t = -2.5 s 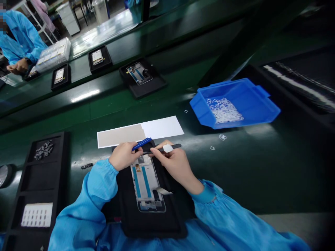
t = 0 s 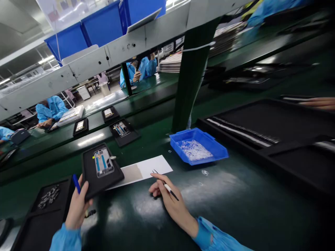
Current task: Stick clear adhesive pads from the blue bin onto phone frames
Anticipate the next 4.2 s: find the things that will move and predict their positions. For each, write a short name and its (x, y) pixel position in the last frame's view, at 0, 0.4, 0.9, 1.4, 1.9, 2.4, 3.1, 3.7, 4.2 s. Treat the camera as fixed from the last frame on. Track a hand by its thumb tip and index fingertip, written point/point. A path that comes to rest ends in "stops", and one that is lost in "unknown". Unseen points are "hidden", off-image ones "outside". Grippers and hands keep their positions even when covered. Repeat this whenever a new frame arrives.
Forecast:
black tray with phone frame: (102, 169) (94, 147) (92, 147) (77, 151) stops
black tray with phone frame: (124, 132) (124, 132) (124, 132) (118, 135) (123, 157) (150, 241) stops
blue pen-shaped tool: (77, 184) (90, 155) (108, 152) (118, 145) (107, 185) outside outside (98, 217) (90, 217)
black tweezers with white wrap: (166, 187) (154, 186) (154, 186) (153, 184) (166, 176) (156, 182) (155, 184) (155, 184) (155, 191)
left hand: (87, 183)/(83, 176) (97, 158)/(95, 155) (109, 153)/(104, 155) (118, 150)/(114, 146) (108, 185)/(109, 181) outside (123, 242)/(124, 234) (91, 217)/(94, 214) (103, 213)/(104, 211)
right hand: (158, 179)/(150, 175) (149, 184)/(141, 178) (150, 188)/(141, 179) (152, 187)/(142, 177) (158, 171)/(155, 166) (150, 181)/(146, 176) (147, 185)/(144, 179) (147, 185)/(144, 180) (143, 191)/(140, 183)

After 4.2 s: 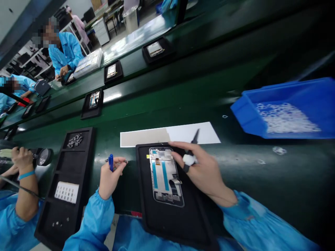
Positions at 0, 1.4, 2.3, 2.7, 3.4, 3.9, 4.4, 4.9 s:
blue pen-shaped tool: (111, 162) (121, 158) (126, 171) (126, 171) (135, 165) (137, 165) (139, 165) (136, 164)
black tweezers with white wrap: (191, 155) (176, 163) (173, 165) (172, 164) (184, 166) (188, 168) (186, 166) outside
left hand: (123, 162)/(123, 160) (120, 159)/(121, 156) (126, 161)/(142, 174) (134, 161)/(140, 175) (144, 161)/(142, 162) (145, 161)/(142, 161) (149, 160)/(144, 161) (145, 163)/(135, 159)
right hand: (173, 152)/(170, 144) (157, 164)/(159, 155) (156, 167)/(156, 159) (155, 168)/(155, 157) (164, 162)/(166, 158) (168, 162)/(169, 159) (170, 162)/(170, 160) (289, 109)/(316, 98)

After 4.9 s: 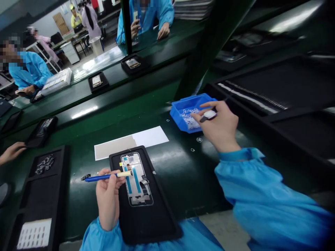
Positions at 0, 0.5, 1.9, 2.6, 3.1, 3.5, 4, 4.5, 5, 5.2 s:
blue pen-shaped tool: (107, 176) (111, 165) (117, 161) (124, 163) (96, 164) (136, 176) (142, 175) (137, 150) (129, 146) (120, 152)
black tweezers with white wrap: (211, 114) (148, 154) (143, 162) (143, 161) (143, 161) (161, 152) (160, 138) (149, 133) (157, 132) (154, 152)
left hand: (114, 173)/(108, 171) (122, 163)/(114, 161) (125, 162)/(126, 159) (130, 162)/(131, 159) (105, 161)/(107, 163) (125, 175)/(130, 165) (128, 173)/(131, 166) (138, 152)/(134, 146) (131, 147)/(127, 140) (124, 152)/(125, 155)
right hand: (194, 115)/(202, 108) (147, 154)/(138, 153) (146, 165)/(133, 158) (147, 165)/(133, 159) (143, 164)/(134, 160) (152, 149)/(144, 143) (148, 137)/(149, 139) (140, 132)/(143, 136) (145, 131)/(150, 136) (142, 150)/(146, 157)

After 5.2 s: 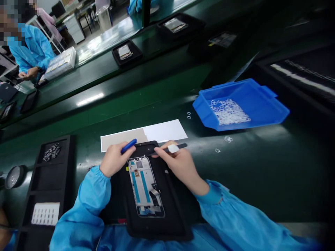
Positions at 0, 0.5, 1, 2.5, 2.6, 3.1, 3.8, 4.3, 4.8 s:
black tray with phone frame: (150, 190) (150, 190) (150, 190) (150, 190) (150, 190) (150, 190) (150, 190) (143, 169) (110, 136)
blue pen-shaped tool: (128, 146) (136, 152) (136, 152) (139, 153) (139, 153) (139, 152) (128, 163) (103, 159) (79, 154)
black tweezers with white wrap: (170, 149) (162, 154) (162, 154) (160, 156) (159, 157) (160, 156) (172, 151) (171, 153) (190, 144)
left hand: (133, 146)/(133, 150) (139, 155)/(137, 160) (139, 155)/(137, 160) (138, 157)/(137, 157) (138, 157)/(137, 157) (139, 156)/(137, 156) (130, 163)/(131, 161) unknown
right hand: (155, 146)/(158, 154) (148, 152)/(151, 158) (148, 152)/(151, 157) (148, 154)/(152, 160) (147, 154)/(151, 160) (148, 155)/(152, 160) (158, 146)/(156, 148) (156, 147)/(151, 145) (174, 142)/(166, 135)

